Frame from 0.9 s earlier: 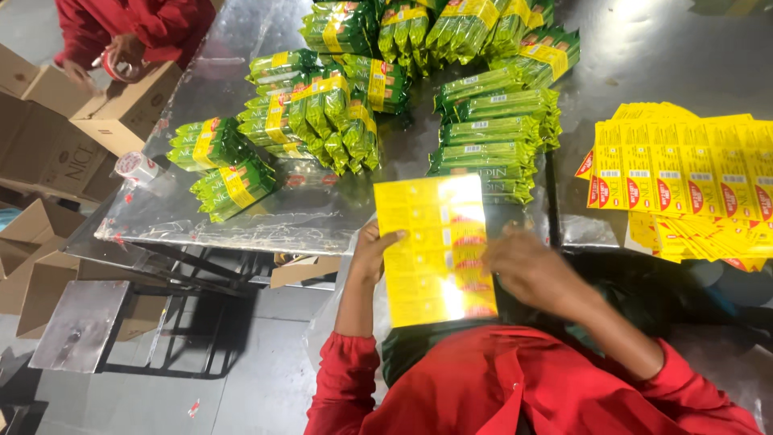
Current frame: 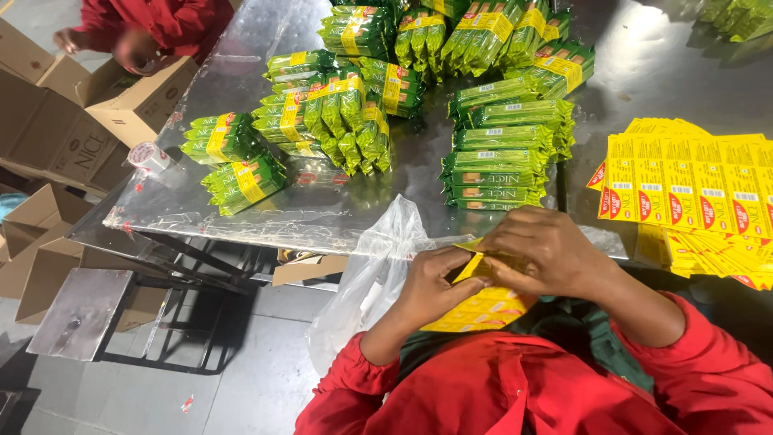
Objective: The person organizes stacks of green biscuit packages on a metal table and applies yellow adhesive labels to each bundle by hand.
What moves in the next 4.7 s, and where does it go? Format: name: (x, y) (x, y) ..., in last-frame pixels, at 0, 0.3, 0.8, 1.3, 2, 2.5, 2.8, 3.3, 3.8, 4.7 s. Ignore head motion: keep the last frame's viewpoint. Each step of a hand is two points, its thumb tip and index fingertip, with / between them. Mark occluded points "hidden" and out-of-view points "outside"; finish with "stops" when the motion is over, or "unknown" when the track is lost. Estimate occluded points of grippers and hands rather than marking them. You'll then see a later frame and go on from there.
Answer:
yellow label sheet: (479, 296) (483, 299) (413, 235) (361, 229) stops
single yellow label strip: (483, 250) (489, 260) (613, 173) (639, 227) (567, 253) (555, 276) (533, 277) (530, 273) (514, 233) (425, 234)
bundle of green biscuit packs: (495, 197) (495, 197) (495, 197) (495, 197) (495, 197) (516, 213) (512, 223) (507, 224) (513, 199) (426, 219)
left hand: (479, 281)/(475, 264) (482, 286)/(477, 273) (378, 230)/(374, 222) (432, 232)/(417, 207) (484, 204)/(474, 164) (481, 246)/(483, 213) (489, 266)/(494, 235) (490, 261)/(502, 233) (476, 228)/(494, 170) (441, 257)/(407, 224)
right hand: (492, 272)/(488, 248) (490, 270)/(490, 255) (679, 179)/(680, 186) (619, 220)/(628, 225) (571, 236)/(574, 231) (554, 246)/(554, 245) (532, 247)/(531, 248) (526, 246)/(532, 242) (527, 245)/(535, 236) (438, 266)/(460, 206)

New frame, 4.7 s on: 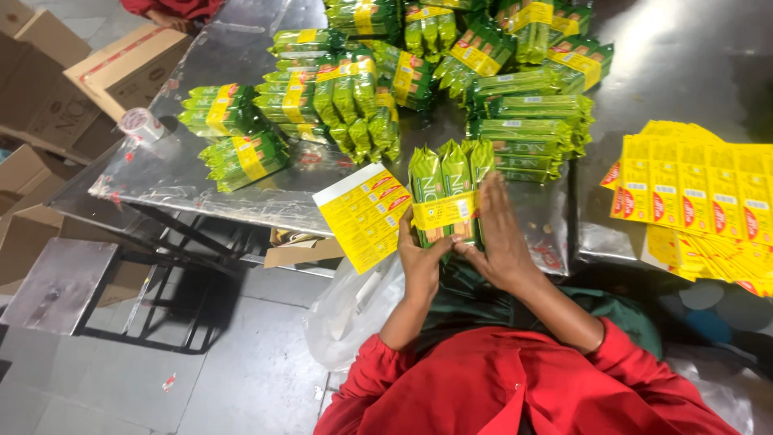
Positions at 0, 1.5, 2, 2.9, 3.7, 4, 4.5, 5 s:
single yellow label strip: (444, 211) (221, 124) (215, 103) (211, 73) (194, 63) stops
bundle of green biscuit packs: (449, 196) (229, 126) (222, 105) (211, 73) (189, 62) stops
bundle of green biscuit packs: (245, 160) (249, 148) (243, 129) (226, 103) (207, 93) stops
bundle of green biscuit packs: (220, 110) (220, 110) (220, 110) (203, 33) (199, 6) outside stops
stack of green biscuit bundles: (285, 94) (285, 94) (285, 94) (265, 51) hidden hidden (272, 9) (272, 9)
tall stack of green biscuit bundles: (355, 100) (355, 100) (341, 91) (300, 69) (270, 68) (268, 68) (260, 58) (254, 52)
bundle of green biscuit packs: (403, 76) (403, 76) (403, 76) (403, 76) (403, 76) (361, 83) (302, 73) (302, 73)
bundle of green biscuit packs: (473, 58) (473, 58) (473, 58) (473, 58) (473, 58) (473, 58) (480, 58) (406, 103)
left hand: (455, 238)/(421, 204) (237, 143)/(218, 152) (222, 128)/(209, 129) (259, 123)/(247, 109) (236, 104)/(233, 102) (248, 103)/(234, 100) (250, 95)/(238, 92) (247, 94)/(232, 88)
right hand: (454, 245)/(482, 185) (408, 201)/(404, 167) (366, 151)/(345, 125) (318, 145)/(295, 106) (264, 114)/(243, 81) (309, 101)/(308, 70) (423, 77)/(436, 42) (394, 135)/(418, 87)

